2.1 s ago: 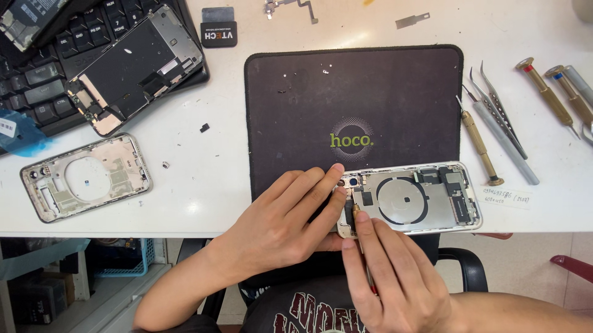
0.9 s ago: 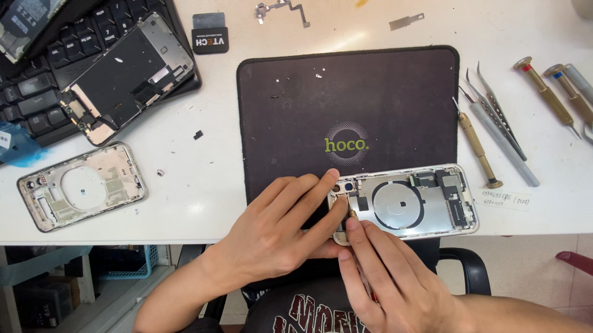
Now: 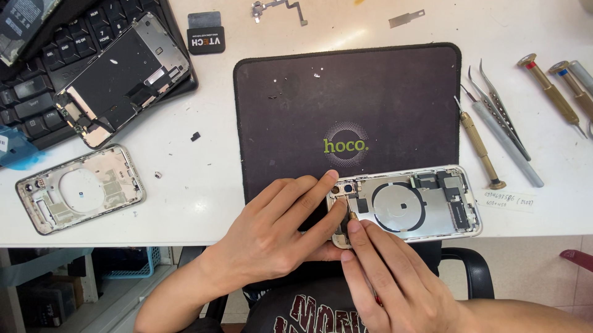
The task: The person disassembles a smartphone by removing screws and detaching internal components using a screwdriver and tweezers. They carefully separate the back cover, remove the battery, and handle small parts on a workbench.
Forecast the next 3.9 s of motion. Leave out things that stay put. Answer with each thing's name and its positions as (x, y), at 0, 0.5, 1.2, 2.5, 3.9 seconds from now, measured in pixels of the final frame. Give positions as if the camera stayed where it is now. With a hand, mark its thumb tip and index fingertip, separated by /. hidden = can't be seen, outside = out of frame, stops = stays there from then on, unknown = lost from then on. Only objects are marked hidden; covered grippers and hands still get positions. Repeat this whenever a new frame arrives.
gold precision screwdriver with red band: (364, 259) (365, 259) (362, 257) (361, 258) (462, 218)
right hand: (351, 269)/(349, 249) (352, 252)/(353, 240) (347, 260)/(350, 239) (355, 280)/(352, 244) (480, 215)/(485, 197)

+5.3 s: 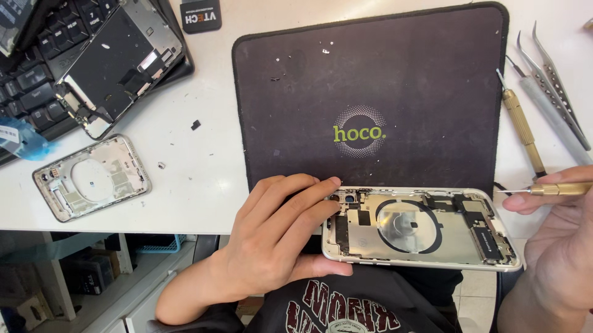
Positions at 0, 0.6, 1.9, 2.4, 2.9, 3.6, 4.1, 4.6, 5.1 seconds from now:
white phone housing with charging coil and internal components: (417, 228) (410, 228) (404, 215) (405, 218) (404, 220) (405, 218) (408, 216) stops
gold precision screwdriver with red band: (573, 189) (546, 171) (520, 171) (522, 173) (523, 171) (524, 161) (541, 150) (541, 153) (544, 156)
left hand: (354, 275)/(330, 202) (352, 275)/(332, 204) (347, 249)/(340, 209) (348, 259)/(339, 210) (348, 262)/(338, 214) (350, 258)/(338, 210) (351, 248)/(346, 207) stops
right hand: (584, 196)/(551, 189) (565, 182)/(530, 180) (525, 164)/(502, 161) (528, 164)/(502, 162) (529, 157)/(503, 165) (526, 146)/(499, 160) (522, 139)/outside (526, 146)/outside (527, 148)/outside

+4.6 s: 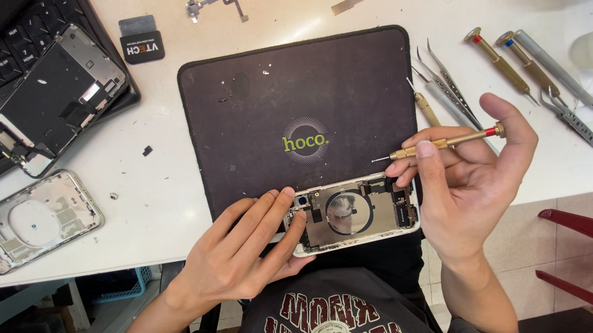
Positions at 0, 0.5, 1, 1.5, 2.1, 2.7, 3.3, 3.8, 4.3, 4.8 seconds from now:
gold precision screwdriver with red band: (439, 144) (440, 146) (443, 149) (444, 148) (446, 151) (334, 251) (338, 263) (347, 256) (431, 163) (433, 164)
left hand: (310, 253)/(297, 217) (311, 252)/(298, 217) (311, 251)/(298, 218) (311, 252)/(298, 219) (311, 255)/(298, 218) (310, 266)/(290, 216) (309, 269)/(291, 218) (310, 268)/(292, 218) (313, 253)/(297, 212) (315, 253)/(300, 214)
right hand: (428, 140)/(485, 96) (428, 142)/(487, 97) (431, 142)/(491, 99) (433, 142)/(495, 98) (436, 149)/(497, 113) (328, 259)/(338, 262) (325, 264)/(329, 264) (352, 258)/(352, 237) (439, 153)/(464, 130) (440, 153)/(465, 130)

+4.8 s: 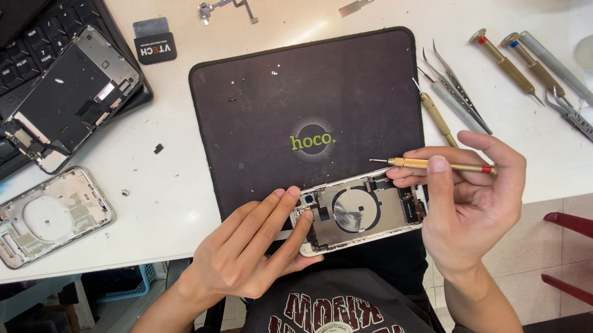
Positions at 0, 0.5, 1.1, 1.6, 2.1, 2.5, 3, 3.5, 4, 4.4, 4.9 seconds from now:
white phone housing with charging coil and internal components: (359, 210) (358, 209) (349, 208) (340, 211) (337, 212) (337, 213) (337, 213) (340, 204) (351, 195) stops
gold precision screwdriver with red band: (434, 165) (432, 164) (352, 223) (344, 215) (345, 215) (345, 215) (346, 217) (411, 209) (344, 255) (340, 250) (339, 250)
left hand: (319, 252)/(304, 213) (318, 252)/(304, 212) (303, 240)/(288, 212) (290, 227)/(277, 222) (287, 227)/(274, 220) (288, 231)/(277, 223) (290, 235)/(278, 217) (310, 270)/(286, 200) (303, 244)/(295, 214) (307, 243)/(296, 211) (307, 240)/(296, 210)
right hand: (440, 154)/(464, 132) (437, 153)/(462, 134) (357, 219)/(377, 182) (350, 210)/(367, 175) (349, 208)/(365, 174) (349, 210)/(364, 175) (352, 210)/(369, 176) (416, 210)/(457, 189) (337, 242)/(351, 266) (333, 235)/(346, 262) (329, 234)/(341, 260)

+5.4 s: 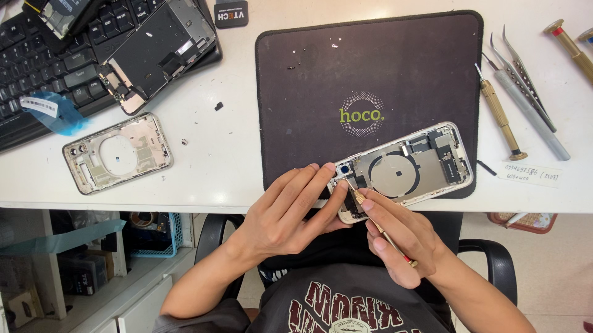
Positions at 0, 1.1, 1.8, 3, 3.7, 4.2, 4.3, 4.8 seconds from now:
gold precision screwdriver with red band: (379, 224) (374, 226) (366, 226) (363, 226) (368, 227) stops
right hand: (369, 212)/(384, 230) (364, 212)/(375, 231) (361, 229)/(369, 224) (360, 234)/(357, 220) (366, 227)/(366, 216) (363, 227)/(364, 217) stops

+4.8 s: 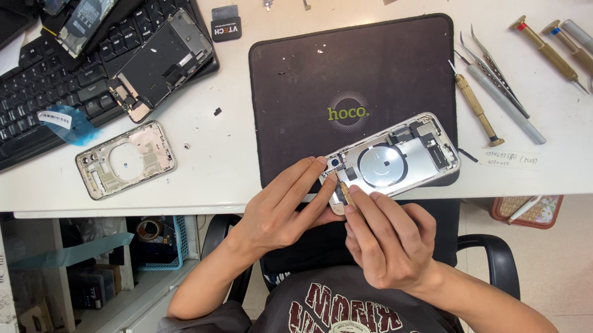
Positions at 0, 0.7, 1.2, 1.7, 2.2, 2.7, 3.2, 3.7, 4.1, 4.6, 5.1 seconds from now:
white phone housing with charging coil and internal components: (388, 163) (386, 161) (388, 157) (384, 159) (379, 171) (378, 176) (375, 173) (374, 167) (381, 168) (386, 164) (386, 164)
gold precision screwdriver with red band: (358, 214) (358, 214) (360, 214) (484, 205) (512, 181) (515, 169) (467, 124) (463, 116) (456, 109) stops
left hand: (341, 207)/(332, 175) (339, 206)/(331, 174) (340, 208)/(317, 166) (347, 220)/(327, 169) (335, 213)/(338, 166) (334, 211)/(339, 163) (342, 213)/(334, 143) (334, 207)/(332, 147) (333, 209)/(326, 152) (295, 228)/(284, 187) (105, 221)/(61, 195)
right hand: (351, 218)/(351, 206) (352, 214)/(354, 203) (355, 213)/(356, 206) (486, 214)/(516, 206) (517, 187)/(543, 178) (518, 171)/(537, 165) (468, 133)/(455, 114) (454, 143)/(446, 120) (445, 156)/(439, 136) (447, 153)/(448, 138) (454, 148)/(456, 134)

